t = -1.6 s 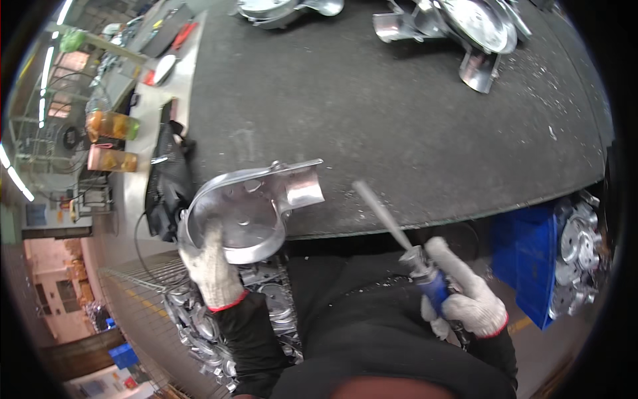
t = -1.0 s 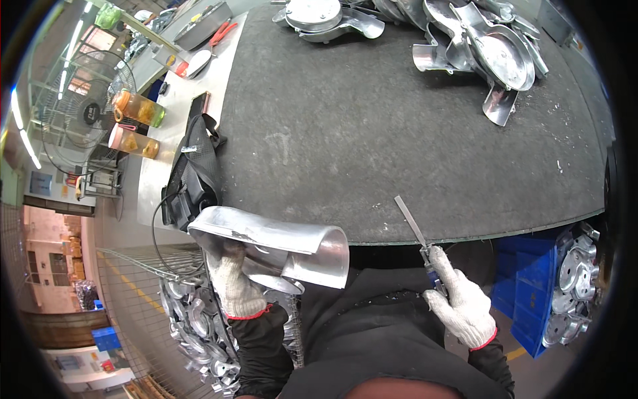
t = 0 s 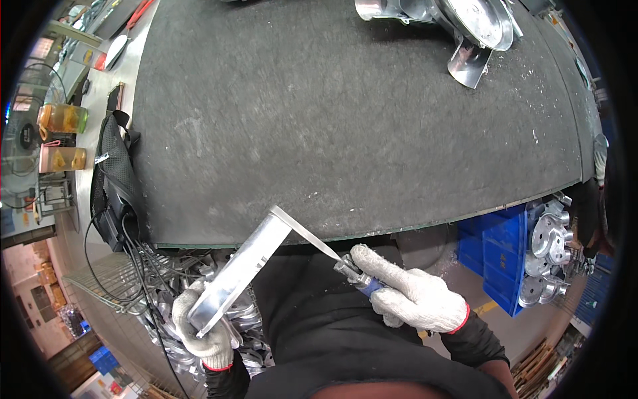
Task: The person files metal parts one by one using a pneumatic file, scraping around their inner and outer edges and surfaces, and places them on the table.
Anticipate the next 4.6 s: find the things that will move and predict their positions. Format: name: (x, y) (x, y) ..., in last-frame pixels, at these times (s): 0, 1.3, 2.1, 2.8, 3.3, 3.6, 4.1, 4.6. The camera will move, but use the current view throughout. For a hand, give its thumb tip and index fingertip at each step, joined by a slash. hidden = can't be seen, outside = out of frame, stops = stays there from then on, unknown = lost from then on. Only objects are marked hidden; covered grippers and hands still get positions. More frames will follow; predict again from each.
pneumatic file with blue handle: (349, 269) (341, 279) (335, 278) (343, 279) (351, 275) (351, 296) (351, 289) (333, 309)
silver metal housing with spout: (239, 274) (239, 275) (236, 274) (242, 276) (241, 274) (242, 271) (245, 251) (241, 241)
left hand: (207, 305)/(188, 295) (211, 306)/(190, 297) (207, 305)/(193, 295) (205, 311)/(188, 299) (204, 313)/(194, 299) (203, 313)/(193, 297) (199, 292)/(186, 272) (208, 286)/(189, 259)
right hand: (376, 296)/(361, 252) (367, 313)/(353, 260) (365, 317)/(348, 263) (373, 317)/(352, 273) (379, 316)/(358, 262) (381, 313)/(354, 268) (384, 331)/(360, 264) (373, 353)/(344, 305)

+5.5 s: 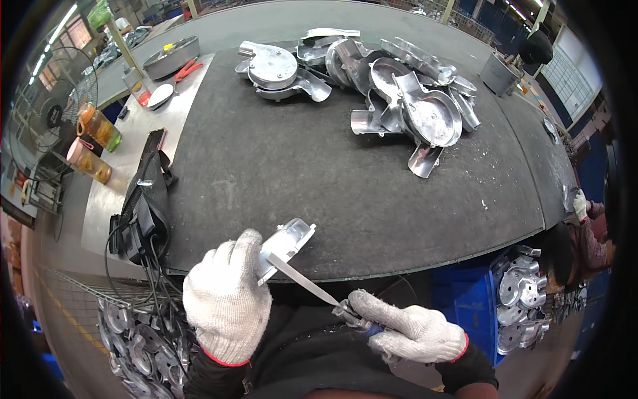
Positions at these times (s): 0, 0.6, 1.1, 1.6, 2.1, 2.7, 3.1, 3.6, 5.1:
pneumatic file with blue handle: (347, 313) (342, 273) (411, 256) (348, 277) (338, 289) (353, 278) (355, 274) (351, 293) (344, 284)
silver metal housing with spout: (282, 249) (297, 224) (345, 210) (245, 253) (245, 259) (262, 252) (266, 252) (272, 249) (286, 239)
left hand: (248, 267)/(251, 237) (270, 239)/(267, 205) (298, 224)/(308, 207) (198, 291)/(200, 269) (197, 292)/(200, 271) (207, 289)/(215, 261) (208, 291)/(215, 264) (217, 291)/(224, 258) (233, 284)/(238, 256)
right hand: (366, 341)/(351, 292) (376, 327)/(358, 275) (405, 300)/(413, 254) (374, 313)/(363, 265) (365, 321)/(351, 273) (373, 325)/(362, 269) (378, 309)/(367, 255) (381, 315)/(363, 274) (365, 326)/(349, 278)

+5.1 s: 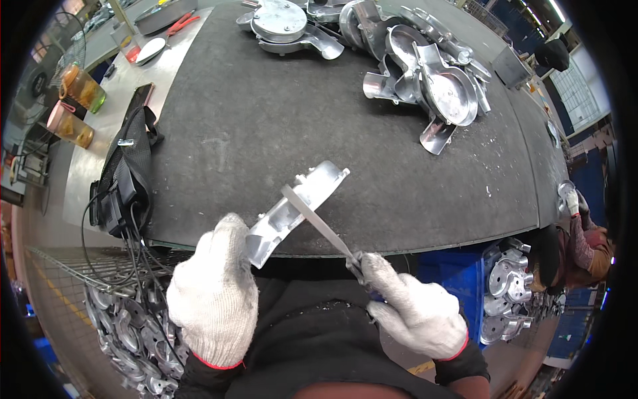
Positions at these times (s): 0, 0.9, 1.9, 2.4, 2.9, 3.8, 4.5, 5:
pneumatic file with blue handle: (356, 265) (330, 300) (307, 335) (332, 325) (472, 237) hidden (504, 177) (504, 177)
silver metal housing with spout: (295, 209) (285, 223) (281, 231) (273, 254) hidden hidden hidden hidden
pile of silver metal housings: (409, 52) (409, 52) (409, 52) (409, 52) (409, 52) (409, 52) (398, 52) (350, 39)
silver metal housing with spout: (449, 96) (449, 96) (449, 96) (449, 96) (449, 96) (449, 96) (434, 109) (369, 148)
silver metal housing with spout: (437, 137) (437, 137) (437, 137) (437, 137) (437, 137) (437, 137) (435, 158) (389, 211)
left hand: (230, 261)/(237, 228) (222, 276)/(226, 244) (234, 277)/(223, 256) (231, 288)/(229, 276) (155, 334)/(158, 323) outside (388, 15)/(387, 16) (264, 25)/(264, 14)
right hand: (373, 312)/(364, 260) (363, 328)/(347, 287) (339, 359)/(315, 313) (354, 359)/(345, 300) (460, 261)/(480, 227) (491, 86)/(497, 84) (449, 69)/(443, 61) (401, 80)/(402, 71)

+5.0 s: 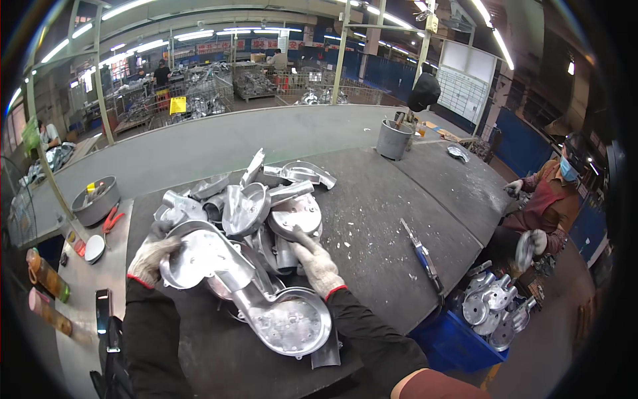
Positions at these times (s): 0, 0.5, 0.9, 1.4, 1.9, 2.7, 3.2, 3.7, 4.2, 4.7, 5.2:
pneumatic file with blue handle: (422, 253) (422, 253) (422, 253) (422, 253) (407, 247) (432, 319) outside outside outside outside outside
pile of silver metal housings: (244, 224) (234, 249) stops
silver metal housing with spout: (289, 319) (292, 361) (292, 361) (272, 323) (274, 311) stops
silver metal housing with spout: (325, 352) outside outside outside outside (234, 370) (245, 376) (255, 379) (251, 380) (265, 381) (268, 384)
left hand: (177, 241)/(173, 225) (303, 391)/(290, 372) outside/(314, 396) outside outside outside outside outside outside outside outside/(226, 398)
right hand: (294, 246)/(294, 233) (339, 260)/(341, 238) (415, 279)/(427, 254) (294, 297)/(288, 270) (412, 268)/(422, 254) (438, 353)/(442, 308) outside/(354, 389) outside/(347, 391) outside/(351, 392) outside/(350, 391) outside/(337, 392)

